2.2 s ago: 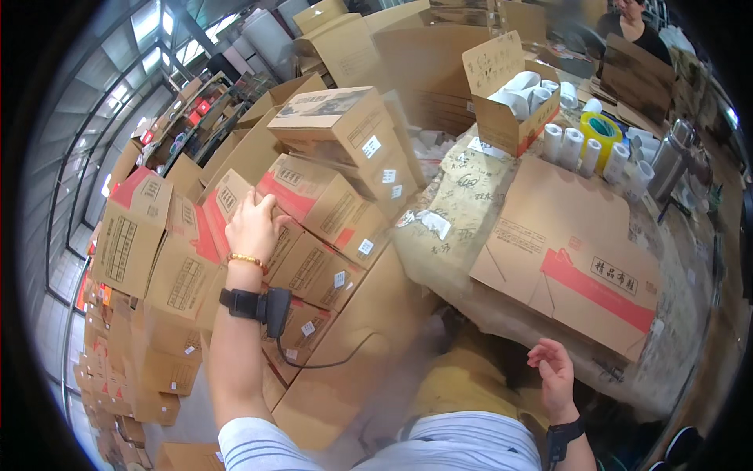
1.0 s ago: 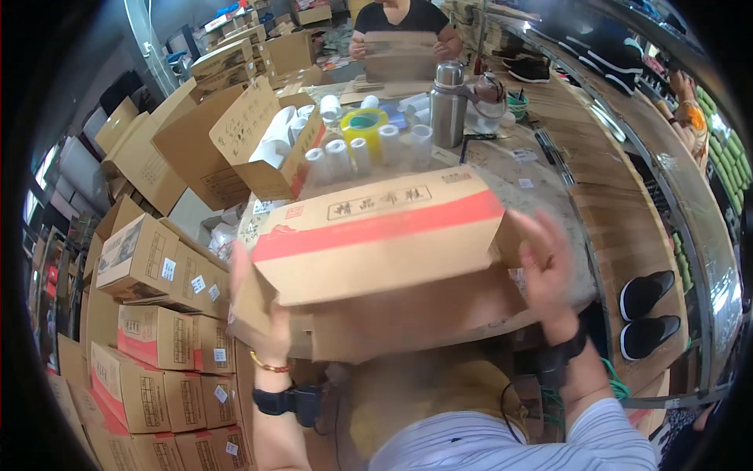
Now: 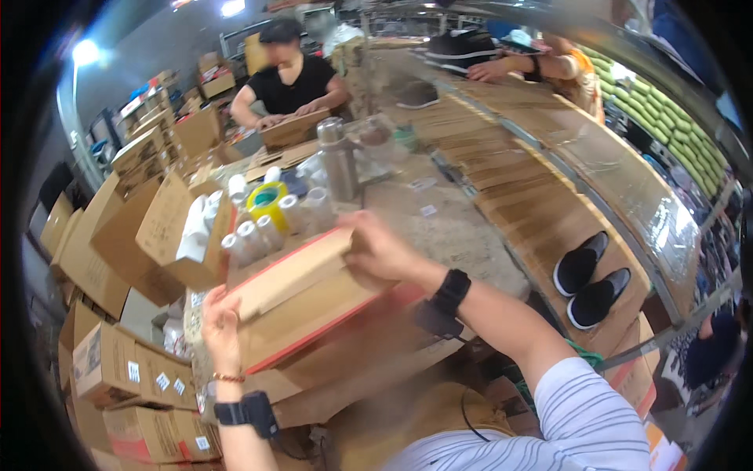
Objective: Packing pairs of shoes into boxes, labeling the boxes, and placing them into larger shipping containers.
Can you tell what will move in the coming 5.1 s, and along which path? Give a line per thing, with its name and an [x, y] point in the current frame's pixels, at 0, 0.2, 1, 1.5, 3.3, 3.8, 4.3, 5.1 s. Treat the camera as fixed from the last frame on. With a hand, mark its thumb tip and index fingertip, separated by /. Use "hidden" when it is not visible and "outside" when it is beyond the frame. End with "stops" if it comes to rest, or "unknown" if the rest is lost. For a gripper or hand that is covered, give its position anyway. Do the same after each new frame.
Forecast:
brown shoebox with red stripe: [315, 309] [326, 309] [336, 310] [335, 294] [339, 288] [330, 293] [340, 291] [97, 407]
pair of black shoes with white soles: [591, 280] [591, 280] [587, 280] [503, 243] [320, 300] hidden hidden hidden
left hand: [246, 316]/[230, 293] [271, 333]/[243, 282] [315, 333]/[293, 303] [306, 337]/[290, 310] [283, 308]/[238, 293] [313, 340]/[296, 296] [344, 348]/[321, 303] [140, 434]/[116, 448]
right hand: [348, 262]/[340, 219] [352, 270]/[349, 227] [585, 258]/[597, 261] [511, 224]/[492, 224] [378, 233]/[369, 219] [393, 283]/[355, 247] [403, 236]/[389, 223] [261, 383]/[241, 349]

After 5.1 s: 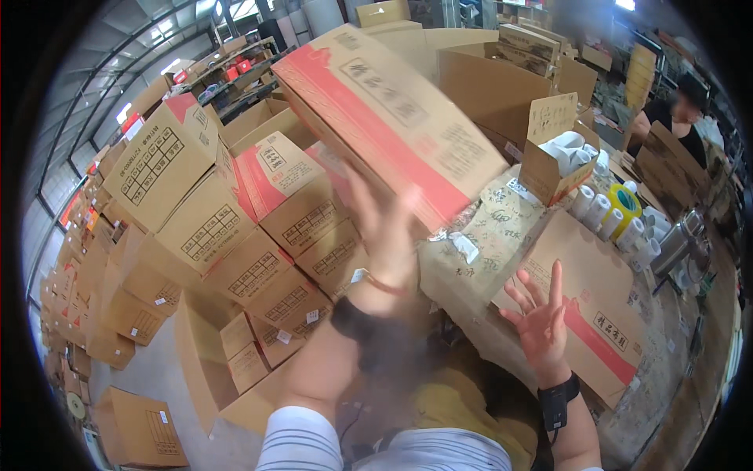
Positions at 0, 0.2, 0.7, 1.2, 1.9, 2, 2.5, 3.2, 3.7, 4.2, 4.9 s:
brown shoebox with red stripe: [386, 127] [360, 155] [351, 154] stops
white label roll: [581, 201] [581, 201] [581, 201] [581, 201] [584, 198] [583, 194] [545, 272] [505, 330] [510, 329] [508, 321] [517, 329]
left hand: [415, 194]/[347, 162] [394, 182]/[338, 142] [414, 201]/[418, 177] [523, 322]/[532, 308] [532, 325]/[536, 310] [531, 328]/[536, 311] [534, 283]/[526, 255] [482, 318]/[485, 315] [392, 237]/[382, 221] [485, 309]/[489, 285] [491, 324]/[494, 314]
right hand: [566, 306]/[553, 263] [561, 322]/[550, 286] [564, 337]/[558, 318] [583, 309]/[581, 299] [584, 206]/[589, 198] [582, 208]/[585, 200] [557, 287]/[556, 282] [514, 332]/[513, 328] [525, 334]/[521, 328] [520, 336]/[522, 322] [517, 342]/[519, 327]

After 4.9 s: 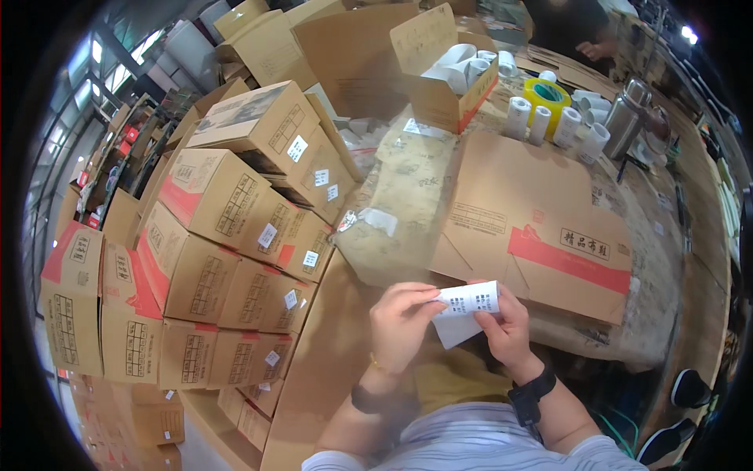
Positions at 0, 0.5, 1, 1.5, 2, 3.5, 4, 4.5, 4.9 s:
white label roll: [467, 303] [477, 297] [470, 296] [468, 313] [504, 309] [491, 107] [496, 114] stops
scrap of white label backing paper: hidden hidden hidden hidden hidden [558, 231] [577, 225] [440, 149] hidden
left hand: [438, 304]/[436, 293] [292, 245]/[279, 237] [357, 237]/[332, 210] [248, 218]/[245, 208] [244, 223]/[242, 215] [491, 111]/[487, 107] [549, 196]/[552, 172] [445, 148]/[445, 162] [431, 169]/[401, 152]
right hand: [475, 312]/[471, 295] [496, 294]/[489, 289] [488, 299]/[485, 288] [487, 316]/[486, 306] [517, 314]/[514, 301] [569, 225]/[564, 214] [584, 203]/[569, 202] [531, 197]/[527, 177] [523, 210]/[522, 200]

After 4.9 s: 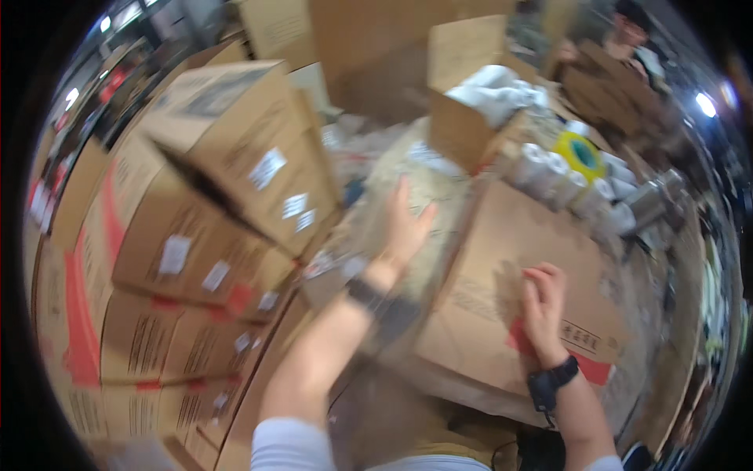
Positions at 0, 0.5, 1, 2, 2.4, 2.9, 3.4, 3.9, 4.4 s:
white label roll: [548, 174] [558, 181] [504, 314] [417, 397] [421, 384] [399, 409] [414, 412] [425, 384] [427, 381]
left hand: [434, 207]/[402, 176] [457, 272]/[448, 232] [496, 341]/[486, 288] [397, 412]/[392, 420] [210, 359]/[196, 339] [376, 412]/[377, 376] [389, 417]/[383, 414] [187, 372]/[173, 360] [301, 376]/[285, 337]
right hand: [531, 286]/[532, 274] [558, 194]/[561, 181] [534, 335]/[531, 326] [427, 404]/[424, 393] [447, 389]/[437, 375] [431, 422]/[420, 408] [433, 422]/[428, 411] [451, 389]/[435, 381] [456, 386]/[440, 379]

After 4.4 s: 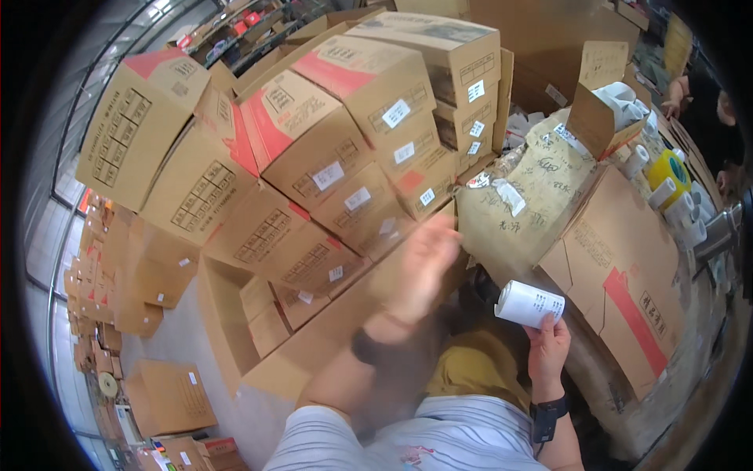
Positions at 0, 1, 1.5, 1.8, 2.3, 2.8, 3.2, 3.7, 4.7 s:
white label roll: [529, 305] [653, 175] [646, 170] stops
thin white label roll: [661, 193] [660, 191] [660, 190] [633, 230] [548, 321] [535, 331] [540, 338] [536, 352] [506, 344]
left hand: [452, 246]/[446, 214] [525, 313]/[535, 293] [546, 313]/[555, 298] [562, 301]/[560, 252] [538, 342]/[544, 296] [528, 341]/[531, 305] [530, 337]/[532, 305] [509, 335]/[511, 329] [396, 313]/[387, 277]
right hand: [552, 314]/[540, 307] [658, 184]/[662, 182] [664, 192]/[667, 191] [640, 241]/[640, 236] [572, 328]/[571, 318] [542, 344]/[543, 329] [548, 352]/[556, 333] [539, 361]/[545, 344] [520, 345]/[518, 329]

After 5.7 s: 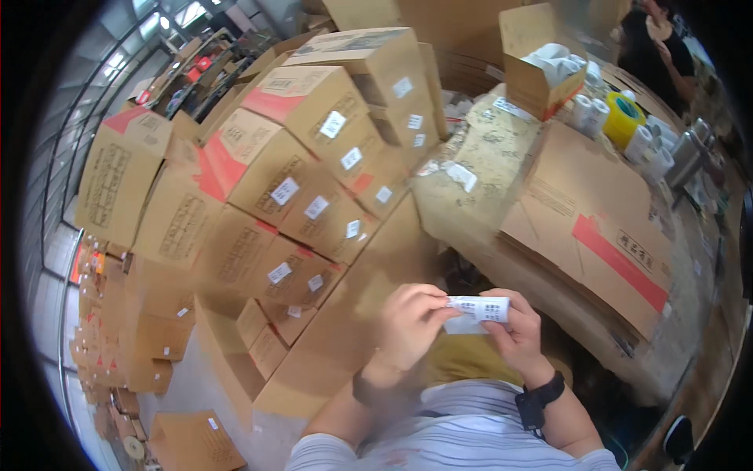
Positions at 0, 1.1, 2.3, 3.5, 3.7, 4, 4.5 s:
thin white label roll: [476, 310] [461, 299] [461, 298] [439, 308] [437, 306] [433, 317] [440, 302]
left hand: [453, 309]/[447, 301] [367, 290]/[351, 259] [186, 264]/[192, 238] [428, 301]/[424, 295] [429, 302]/[421, 304] [408, 309]/[387, 305] [122, 259]/[135, 205]
right hand: [485, 320]/[484, 307] [477, 306]/[473, 297] [476, 293]/[478, 295] [435, 321]/[452, 306] [433, 316]/[454, 305] [436, 313]/[473, 310] [448, 304]/[475, 306]

